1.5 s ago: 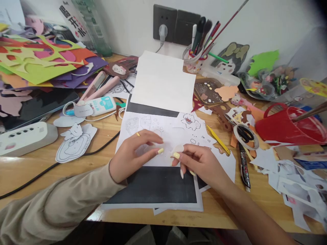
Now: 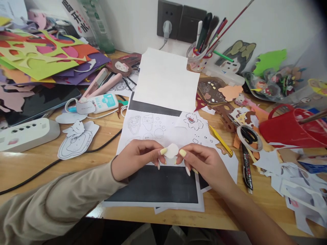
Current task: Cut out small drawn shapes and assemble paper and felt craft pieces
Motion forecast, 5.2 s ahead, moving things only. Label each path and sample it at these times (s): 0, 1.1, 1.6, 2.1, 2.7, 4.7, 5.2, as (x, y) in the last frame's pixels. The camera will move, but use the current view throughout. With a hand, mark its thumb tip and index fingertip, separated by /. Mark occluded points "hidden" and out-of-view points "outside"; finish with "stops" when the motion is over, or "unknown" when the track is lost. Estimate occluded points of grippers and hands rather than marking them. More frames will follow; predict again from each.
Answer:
small round white cutout: (172, 150) (170, 160) (171, 157) (170, 154) (166, 147) (161, 145) (161, 145)
black-handled scissors: (245, 133) (245, 133) (245, 133) (245, 133) (245, 133) (252, 128) (246, 127)
left hand: (165, 152)/(166, 158) (169, 157)/(166, 163) (168, 155)/(168, 162) (165, 153)/(165, 161) (163, 146)/(161, 155) (159, 146)/(153, 143) (161, 145)/(154, 146)
right hand: (183, 152)/(177, 157) (177, 163)/(175, 168) (180, 157)/(177, 161) (185, 154)/(174, 151) (184, 158)/(173, 145) (247, 128)/(270, 131) unknown

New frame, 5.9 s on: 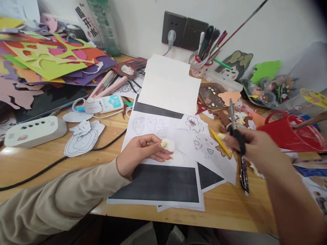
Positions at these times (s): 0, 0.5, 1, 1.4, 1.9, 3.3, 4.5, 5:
small round white cutout: (169, 145) (172, 151) (165, 146) stops
black-handled scissors: (235, 129) (192, 143) (177, 159) (175, 161) (173, 162) (173, 161) (175, 162) (177, 164)
left hand: (165, 144)/(162, 148) (171, 151)/(170, 154) (165, 147)/(161, 156) (164, 148)/(160, 155) (164, 148)/(160, 155) (164, 147)/(160, 155) (164, 149)/(160, 155) (164, 150)/(159, 156)
right hand: (221, 138)/(224, 142) (177, 155)/(177, 154) (179, 172)/(174, 180) (179, 181)/(175, 189) (176, 181)/(176, 190) (175, 180)/(178, 190) (185, 182)/(184, 191) (176, 185)/(184, 190)

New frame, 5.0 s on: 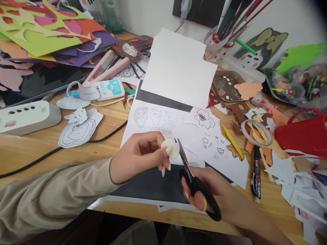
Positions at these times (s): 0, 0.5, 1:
small round white cutout: (171, 148) (171, 147) (168, 136)
black-handled scissors: (189, 173) (189, 171) (219, 138)
left hand: (172, 151)/(165, 157) (171, 150)/(165, 156) (167, 138)/(168, 151)
right hand: (184, 195)/(192, 198) (185, 188)/(195, 199) (217, 152)/(220, 155)

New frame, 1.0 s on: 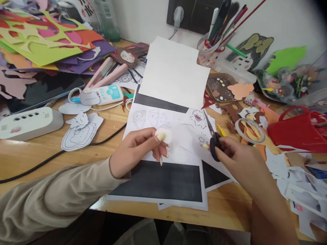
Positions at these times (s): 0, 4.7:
black-handled scissors: (213, 136) (250, 155)
red plastic cup with handle: (299, 132) (183, 122)
wooden-handled brush: (320, 125) (125, 189)
right hand: (211, 149)/(214, 152) (174, 152)/(219, 97)

